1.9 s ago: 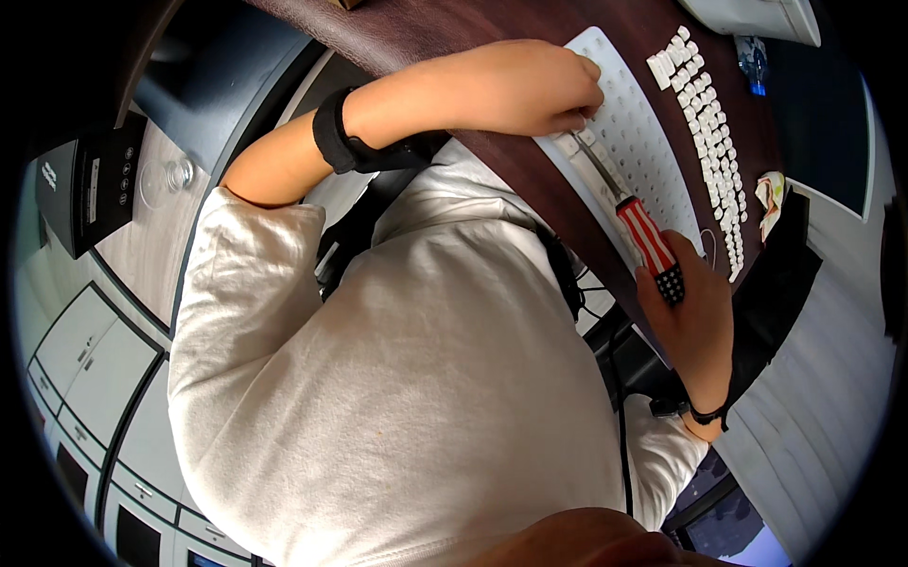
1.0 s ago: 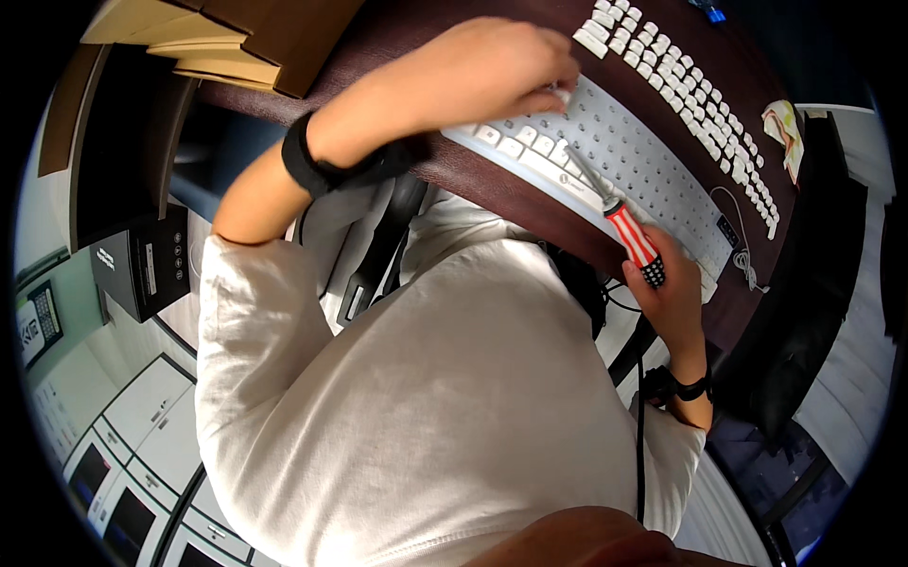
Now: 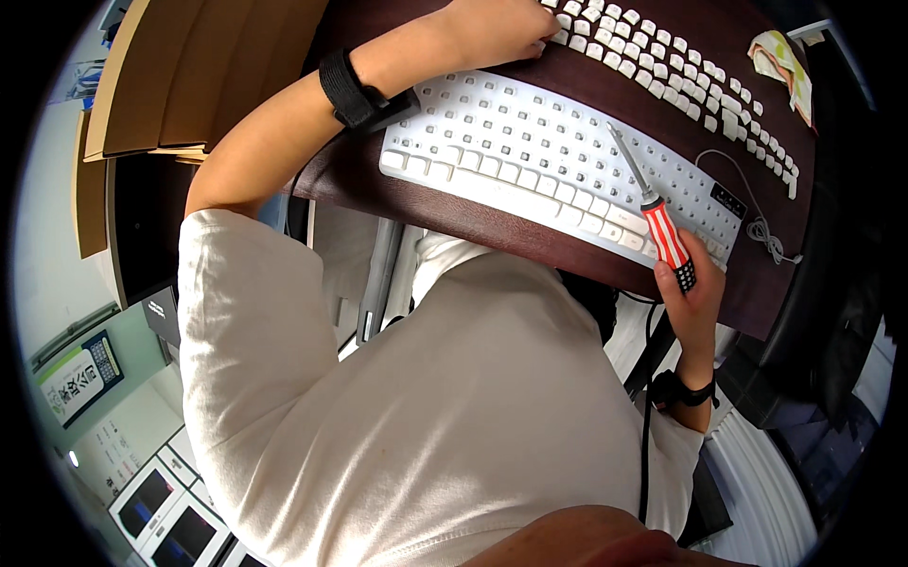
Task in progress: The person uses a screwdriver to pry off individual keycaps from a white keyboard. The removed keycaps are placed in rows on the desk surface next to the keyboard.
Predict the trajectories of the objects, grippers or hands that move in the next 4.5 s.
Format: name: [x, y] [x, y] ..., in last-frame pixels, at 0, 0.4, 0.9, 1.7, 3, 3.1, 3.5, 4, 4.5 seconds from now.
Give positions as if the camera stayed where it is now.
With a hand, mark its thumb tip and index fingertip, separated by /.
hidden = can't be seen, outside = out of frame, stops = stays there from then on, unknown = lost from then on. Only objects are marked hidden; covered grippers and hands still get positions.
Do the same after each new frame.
screwdriver with stars-and-stripes handle: [658, 218] [652, 219] [651, 220] [638, 221] [483, 179] [462, 180] [447, 143] [495, 177] [488, 157]
left hand: [533, 46]/[537, 34] [534, 45]/[538, 33] [533, 44]/[532, 33] [464, 95]/[468, 71] [461, 155]/[463, 138] [460, 154]/[463, 138] [463, 152]/[467, 135] [461, 154]/[461, 137] [479, 149]/[473, 131]
right hand: [657, 264]/[672, 232] [653, 264]/[669, 232] [653, 266]/[667, 234] [644, 270]/[660, 234] [516, 199]/[521, 158] [492, 193]/[494, 151] [463, 127]/[481, 99] [526, 194]/[534, 156] [518, 164]/[508, 136]

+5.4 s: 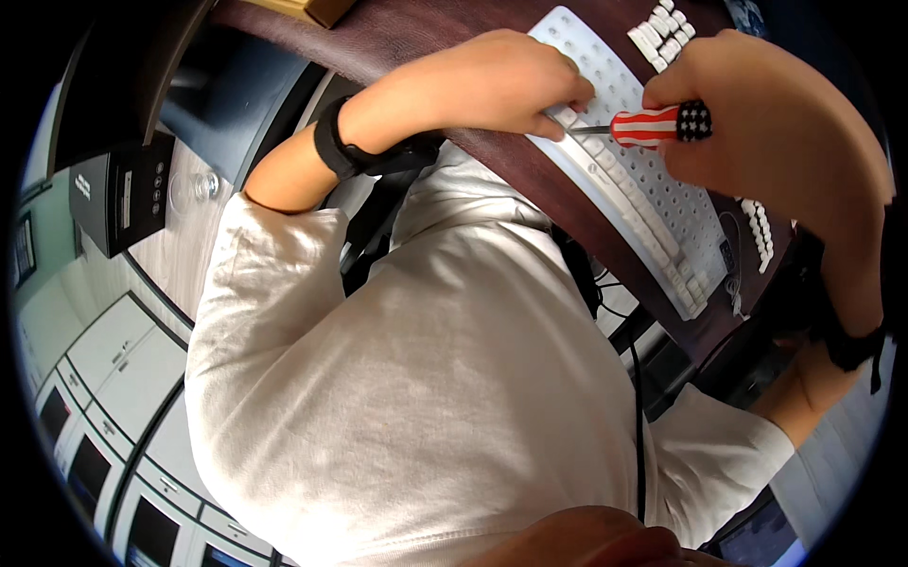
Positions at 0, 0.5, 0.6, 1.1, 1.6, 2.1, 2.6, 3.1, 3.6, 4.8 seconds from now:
screwdriver with stars-and-stripes handle: [633, 129] [638, 150] [640, 159] [634, 208] [641, 225] [700, 266] [693, 273] [685, 273] [676, 261] [648, 167]
white keycap: [566, 118] [566, 118] [566, 118] [566, 114] [591, 106] [662, 79] [658, 81] [656, 70] stops
left hand: [559, 132]/[582, 103] [554, 134]/[579, 104] [555, 132]/[578, 104] [561, 125]/[575, 104] [578, 117]/[589, 97] [653, 79]/[652, 71] [654, 74]/[662, 64] [655, 70]/[663, 62] [599, 116]/[625, 100] [568, 130]/[581, 113]
right hand: [691, 153]/[682, 119] [685, 176]/[675, 134] [684, 196]/[676, 153] [641, 249]/[656, 202] [645, 263]/[661, 230] [690, 298]/[705, 276] [686, 303]/[699, 281] [677, 304]/[693, 281] [674, 298]/[695, 269] [687, 191]/[691, 149]

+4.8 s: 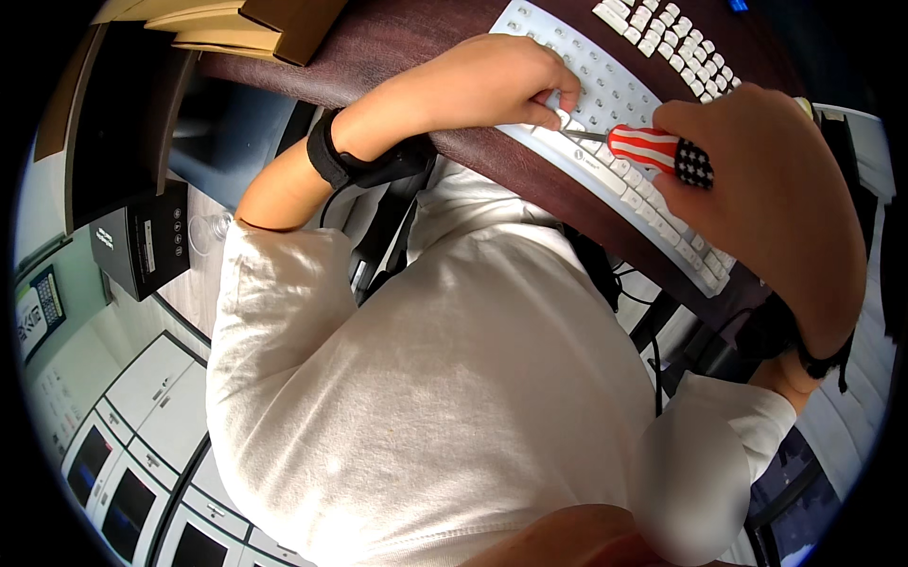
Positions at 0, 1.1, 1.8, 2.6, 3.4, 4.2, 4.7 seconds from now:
screwdriver with stars-and-stripes handle: [631, 145] [636, 201] [707, 236] [707, 238] [680, 224] [657, 175] [654, 204]
white keycap: [560, 118] [563, 115] [645, 58] [653, 56] hidden [663, 59] [663, 59]
left hand: [552, 120]/[563, 101] [557, 122]/[565, 102] [643, 59]/[647, 49] [653, 51]/[646, 38] [561, 127]/[576, 107] [565, 138]/[581, 116] [568, 137]/[583, 115]
right hand: [678, 162]/[673, 117] [646, 242]/[661, 201] [703, 270]/[717, 244] [705, 271]/[720, 247] [691, 265]/[708, 233] [686, 207]/[699, 167] [672, 253]/[686, 203]

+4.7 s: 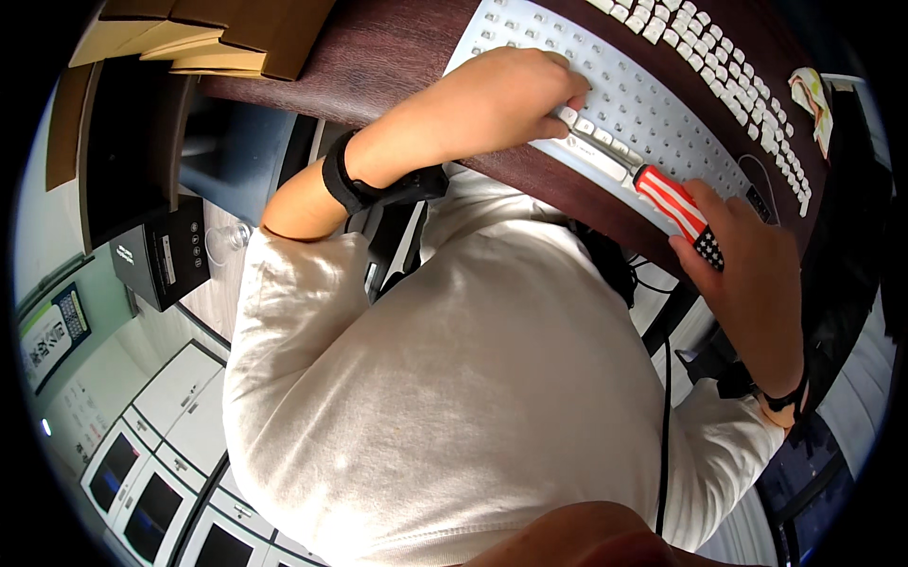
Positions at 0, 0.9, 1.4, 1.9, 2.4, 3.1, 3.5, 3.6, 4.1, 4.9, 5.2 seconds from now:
screwdriver with stars-and-stripes handle: [655, 187] [688, 211] [716, 224] [710, 222] [710, 224] [711, 227] [684, 211] [671, 204] [665, 189] [669, 214] [656, 205]
white keycap: [566, 115] [638, 77] [657, 50] [652, 49] [654, 47] stops
left hand: [560, 125]/[573, 101] [622, 85]/[627, 70] [651, 52]/[652, 41] [647, 47]/[648, 36] [653, 46]/[652, 31] [638, 57]/[642, 34] [559, 130]/[575, 103] [555, 130]/[567, 103] [571, 125]/[579, 104] [581, 137]/[586, 116] [579, 135]/[581, 114]
right hand: [679, 240]/[689, 184] [692, 251]/[710, 214] [716, 262]/[734, 232] [712, 258]/[727, 228] [710, 259]/[728, 229] [714, 265]/[729, 235] [702, 254]/[718, 214] [692, 251]/[708, 208] [702, 241]/[710, 193] [681, 253]/[694, 214] [668, 240]/[682, 207]

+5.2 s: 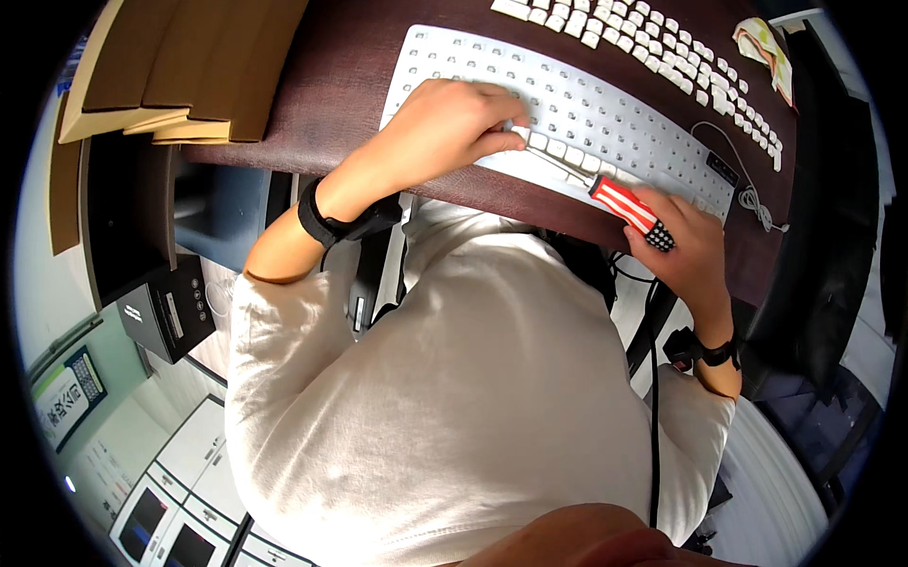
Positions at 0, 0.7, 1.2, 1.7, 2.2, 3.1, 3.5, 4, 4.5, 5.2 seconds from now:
screwdriver with stars-and-stripes handle: [611, 196] [698, 215] [702, 215] [660, 219] [629, 192] [599, 167] [589, 169] [593, 156] [634, 192] [632, 213]
white keycap: [521, 132] [609, 54] [599, 44] stops
left hand: [519, 145]/[519, 125] [603, 56]/[599, 44] [597, 47]/[598, 32] [529, 151]/[539, 122] [528, 157]/[532, 133] [535, 148]/[538, 130] [537, 142]/[541, 130] [541, 144]/[540, 128] [540, 143]/[538, 126] [536, 150]/[535, 130]
right hand: [631, 228]/[637, 192] [699, 249]/[720, 219] [702, 247]/[723, 220] [683, 254]/[693, 217] [669, 234]/[668, 190] [662, 203]/[645, 158] [637, 197]/[637, 166] [650, 175]/[639, 131] [670, 231]/[669, 183] [644, 244]/[654, 209]

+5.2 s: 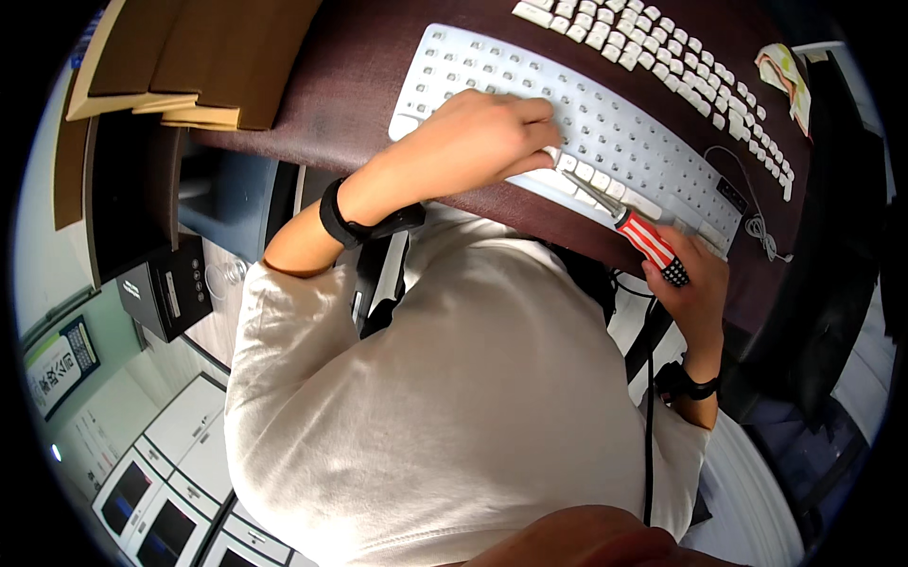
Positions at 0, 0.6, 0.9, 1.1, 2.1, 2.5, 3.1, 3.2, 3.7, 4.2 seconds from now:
screwdriver with stars-and-stripes handle: [637, 231] [699, 243] [698, 252] [698, 251] [701, 252] [700, 253] [660, 240] [654, 231] [643, 222] [630, 214]
white keycap: [552, 155] [646, 75] [637, 73] stops
left hand: [545, 161]/[546, 141] [638, 75]/[635, 61] [630, 72]/[626, 58] [630, 72]/[630, 57] [630, 71]/[631, 57] [619, 73]/[624, 57] [548, 170]/[558, 147] [552, 171]/[562, 147] [559, 173]/[567, 150] [562, 168]/[568, 147]
right hand: [647, 263]/[659, 229] [695, 274]/[715, 250] [695, 278]/[714, 257] [694, 278]/[713, 258] [695, 277]/[716, 256] [696, 279]/[717, 259] [678, 276]/[692, 241] [678, 270]/[690, 233] [685, 272]/[687, 223] [670, 261]/[674, 214]

